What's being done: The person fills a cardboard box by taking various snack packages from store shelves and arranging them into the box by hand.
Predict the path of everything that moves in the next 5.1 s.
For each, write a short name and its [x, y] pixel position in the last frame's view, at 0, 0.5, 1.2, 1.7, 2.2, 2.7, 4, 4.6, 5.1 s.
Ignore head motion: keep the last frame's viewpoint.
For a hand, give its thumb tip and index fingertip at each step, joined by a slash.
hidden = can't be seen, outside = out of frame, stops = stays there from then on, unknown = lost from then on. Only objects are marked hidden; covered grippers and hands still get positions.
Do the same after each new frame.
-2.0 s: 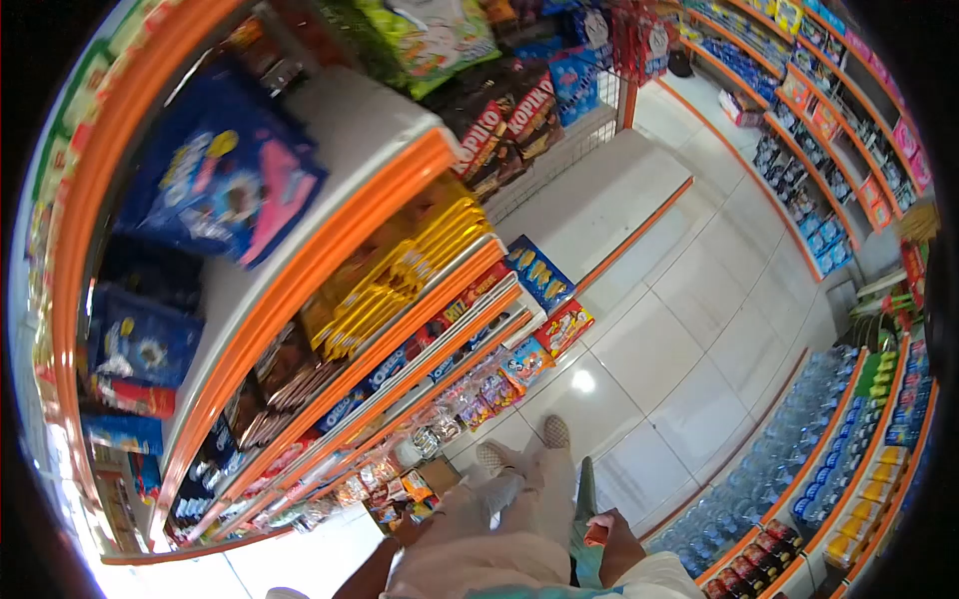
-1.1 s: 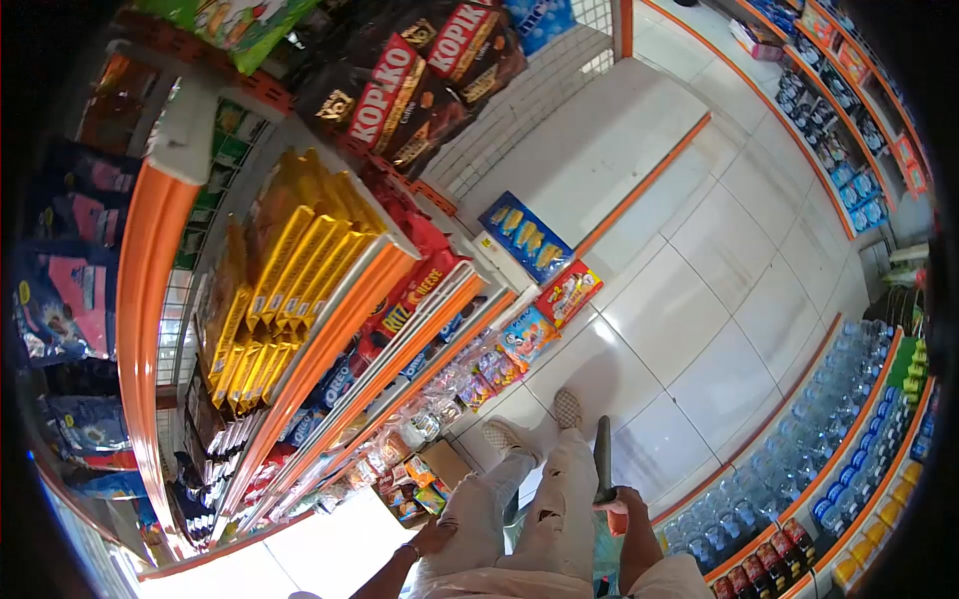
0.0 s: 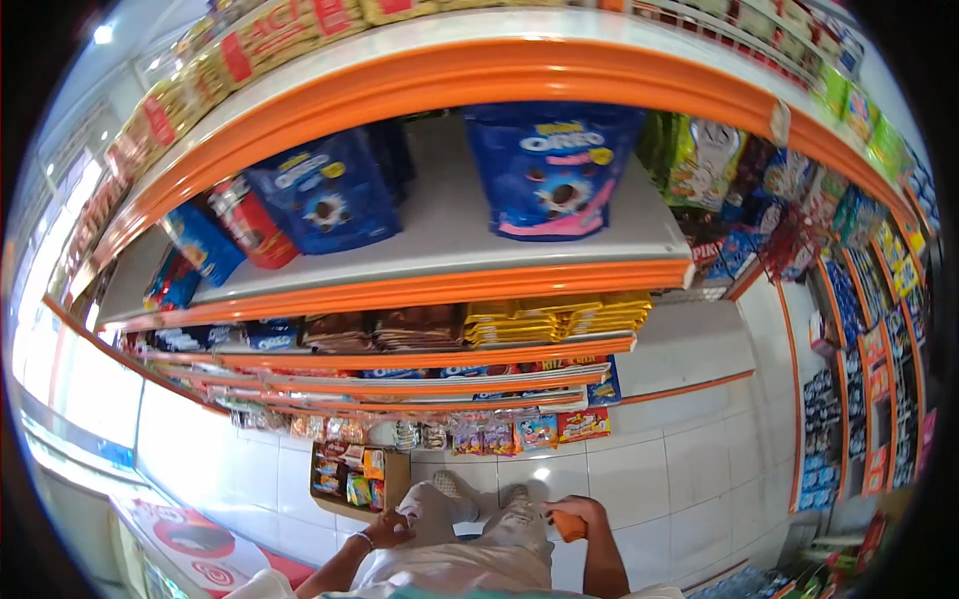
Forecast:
open cardboard box of snacks: [358, 478] [358, 478] [358, 478] [355, 476] [358, 472] [375, 473] [395, 484] [402, 483] [404, 482]
orange cloth: [568, 524] [560, 523] [514, 516] [504, 518] [445, 508] [415, 511] [431, 516] [443, 514] [450, 510]
left hand: [412, 539]/[407, 532] [409, 524]/[401, 533] [446, 500]/[444, 494] [339, 495]/[332, 496] [359, 497]/[355, 499] [377, 519]/[372, 517] [361, 473]/[361, 471] [365, 477]/[364, 478] [357, 476]/[344, 483]
right hand: [544, 510]/[548, 521] [536, 518]/[541, 518] [495, 513]/[506, 507] [477, 505]/[492, 501] [422, 496]/[434, 494] [397, 496]/[409, 491] [425, 495]/[432, 493] [434, 493]/[443, 488] [438, 492]/[448, 487]

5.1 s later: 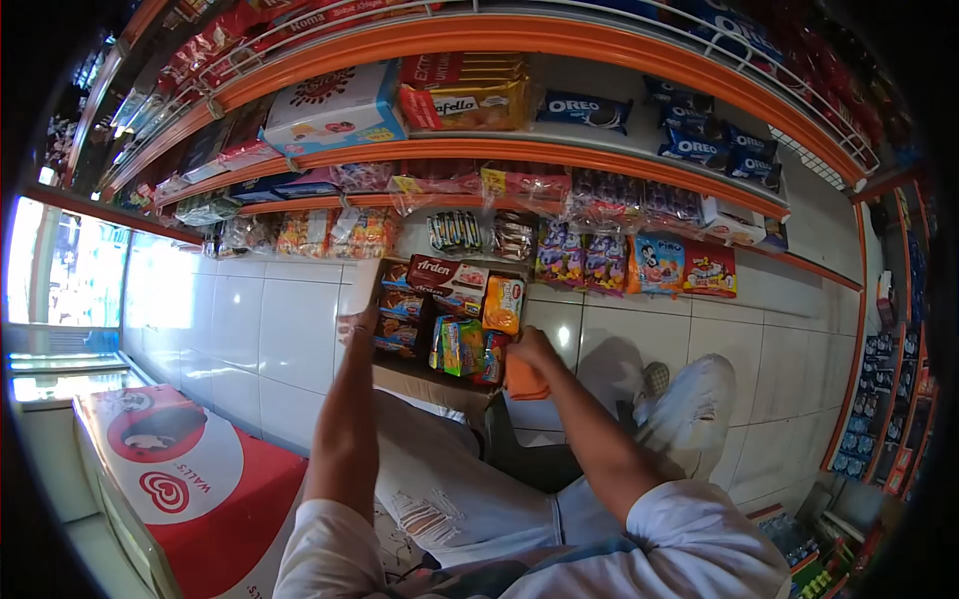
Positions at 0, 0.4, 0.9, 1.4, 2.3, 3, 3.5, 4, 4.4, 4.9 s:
open cardboard box of snacks: [444, 325] [442, 320] [446, 313] [482, 336] [484, 340] [549, 343] [567, 350] [577, 348] stops
orange cloth: [526, 377] [527, 369] [524, 369] [563, 379] [555, 398] [605, 398] [627, 391] [630, 392] [628, 397] [634, 390]
left hand: [371, 311]/[348, 324] [422, 360]/[429, 366] [458, 354]/[455, 356] [499, 397]/[501, 386] [530, 300]/[533, 275] [523, 273]/[517, 248] [505, 347]/[489, 330] [523, 316]/[528, 277] [531, 306]/[531, 295] [510, 327]/[499, 315]
right hand: [511, 344]/[525, 336] [503, 344]/[526, 312] [507, 337]/[515, 324] [547, 348]/[554, 336] [550, 356]/[552, 350] [608, 367]/[616, 364] [636, 369]/[637, 365] [638, 363]/[639, 360] stops

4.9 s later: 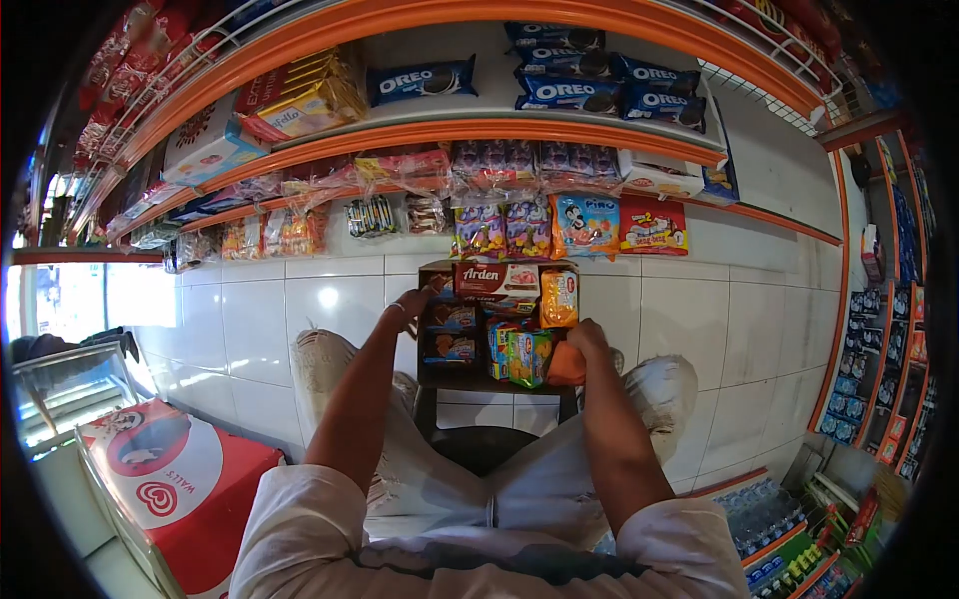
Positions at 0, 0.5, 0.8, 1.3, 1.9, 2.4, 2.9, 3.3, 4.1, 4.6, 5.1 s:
open cardboard box of snacks: [499, 325] [514, 327] [508, 324] [506, 365] stops
orange cloth: [565, 364] [584, 356] [577, 345] [575, 334] [601, 342] [597, 349] stops
left hand: [428, 307]/[420, 295] [467, 313]/[456, 303] [456, 355]/[446, 345] [419, 344]/[404, 325] [344, 395]/[333, 404] unknown
right hand: [572, 335]/[578, 332] [588, 329]/[597, 326] [580, 323]/[583, 316] [583, 296]/[585, 296] [626, 301]/[624, 297] [609, 308]/[612, 307] [618, 307]/[618, 305] [618, 307]/[617, 306] [611, 312]/[614, 305] stops

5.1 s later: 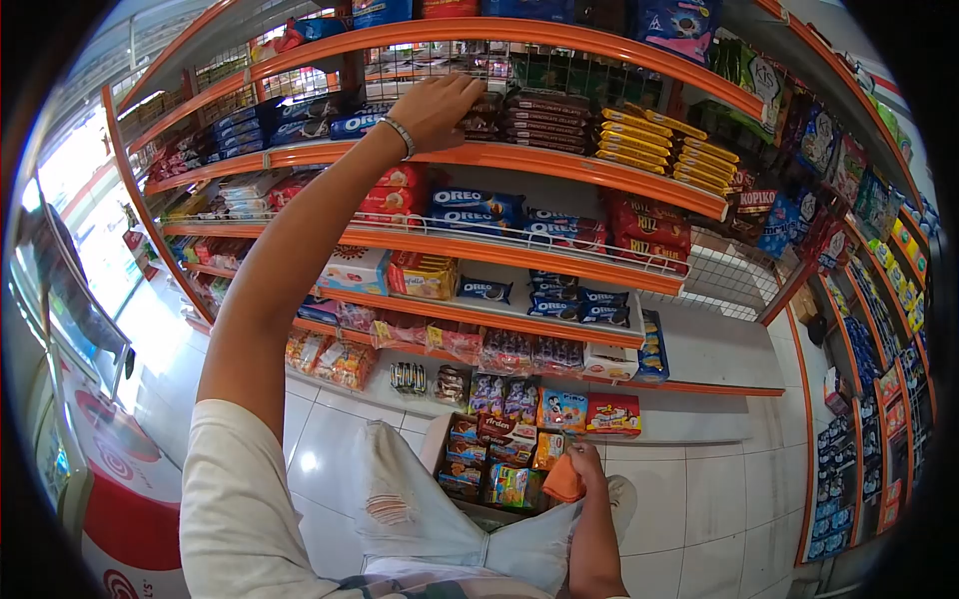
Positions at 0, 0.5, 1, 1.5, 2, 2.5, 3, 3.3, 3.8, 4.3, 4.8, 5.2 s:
orange cloth: [563, 479] [563, 481] [562, 462] [552, 480] [548, 486] [535, 488] [520, 491] stops
stack of brown Wafello wafer packs: [468, 108] [462, 104] [441, 235] [518, 424] [513, 428] [505, 439] [499, 442] [482, 438] [452, 429] [464, 440] [461, 432] [461, 433]
left hand: [456, 129]/[479, 86] [451, 121]/[475, 90] [431, 258]/[439, 226] [490, 434]/[513, 421] [479, 449]/[516, 417] [495, 430]/[486, 413] [497, 431]/[485, 425] [480, 431]/[474, 425] [449, 422]/[450, 420] [462, 436]/[454, 428] [462, 427]/[444, 411] [441, 358]/[433, 350]
right hand: [568, 448]/[571, 448] [569, 449]/[572, 449] [578, 420]/[573, 424] [545, 429]/[528, 414] [535, 447]/[530, 430] [519, 451]/[517, 433] [502, 451]/[505, 445] [506, 452]/[525, 442] [510, 465]/[519, 461] stops

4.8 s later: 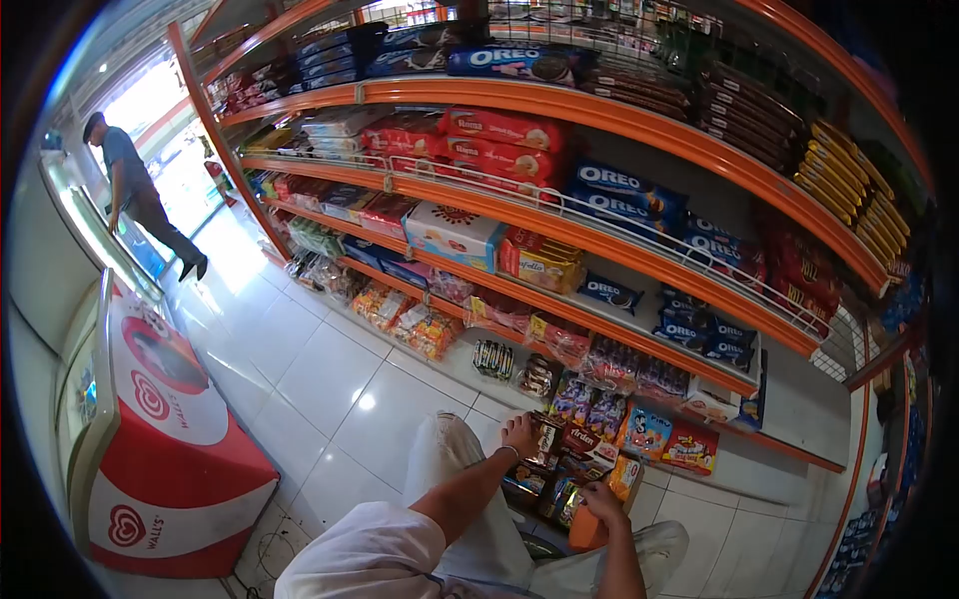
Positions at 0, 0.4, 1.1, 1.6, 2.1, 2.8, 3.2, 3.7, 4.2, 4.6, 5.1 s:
orange cloth: [586, 527] [587, 525] [595, 522] [596, 520] [598, 521] [598, 527] [579, 540] [576, 522] [582, 528] [574, 530] [525, 506]
stack of brown Wafello wafer packs: [640, 87] [640, 87] [645, 93] [639, 90] [640, 77] [669, 302] [563, 484] [562, 471] [539, 441] stops
left hand: [541, 433]/[526, 410] [547, 369]/[539, 357] [637, 117]/[654, 68] [635, 126]/[652, 79] [652, 113]/[662, 64] [675, 373]/[679, 272] [589, 465]/[561, 438] [559, 467]/[566, 445] [526, 435]/[521, 412] [537, 440]/[529, 416] [536, 435]/[530, 420]
right hand: [581, 490]/[584, 489] [584, 488]/[588, 487] [594, 481]/[597, 481] [595, 479]/[597, 478] [596, 481]/[598, 482] [602, 475]/[604, 469] [562, 495]/[572, 473] [581, 480]/[587, 467] [581, 488]/[590, 481] [567, 492]/[577, 484] [528, 467]/[539, 463]

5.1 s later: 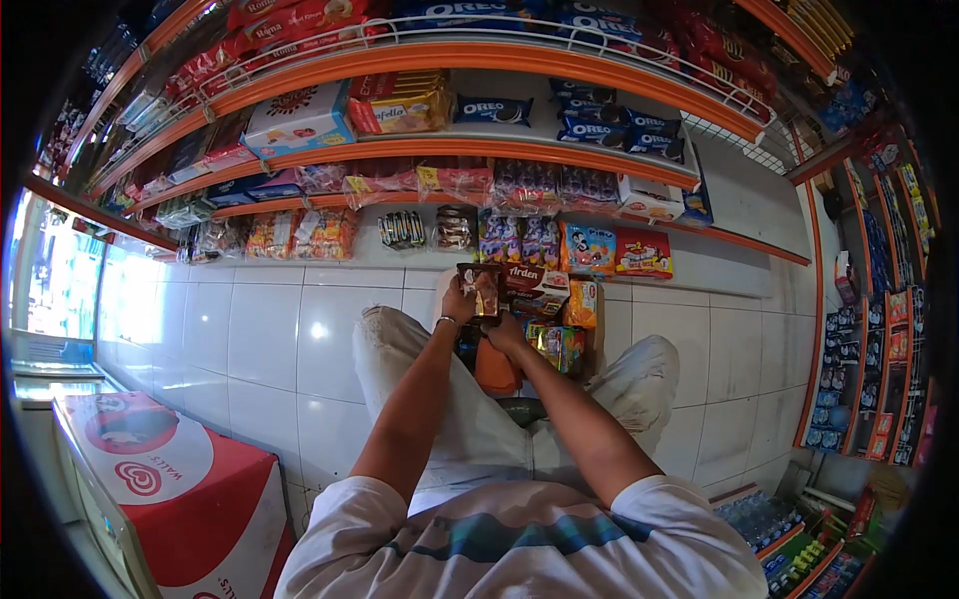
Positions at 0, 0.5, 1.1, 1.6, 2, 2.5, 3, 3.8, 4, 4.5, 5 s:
orange cloth: [496, 368] [526, 362] [577, 347] [585, 353] [592, 343] [593, 342] [591, 342] [586, 348] stops
stack of brown Wafello wafer packs: outside outside outside outside outside outside hidden [579, 289] [540, 320] [522, 359] [489, 357]
left hand: [474, 291]/[462, 277] [474, 291]/[460, 269] [467, 280]/[438, 269] [534, 3]/outside unknown
right hand: [481, 327]/[490, 318] [513, 325]/[525, 315] [585, 320]/[597, 317] [572, 327]/[578, 326] [585, 308]/[590, 297] [588, 305]/[593, 296] [588, 307]/[592, 300] [585, 290]/[583, 284] [553, 314]/[551, 308] [518, 358]/[528, 326] [515, 358]/[530, 356]

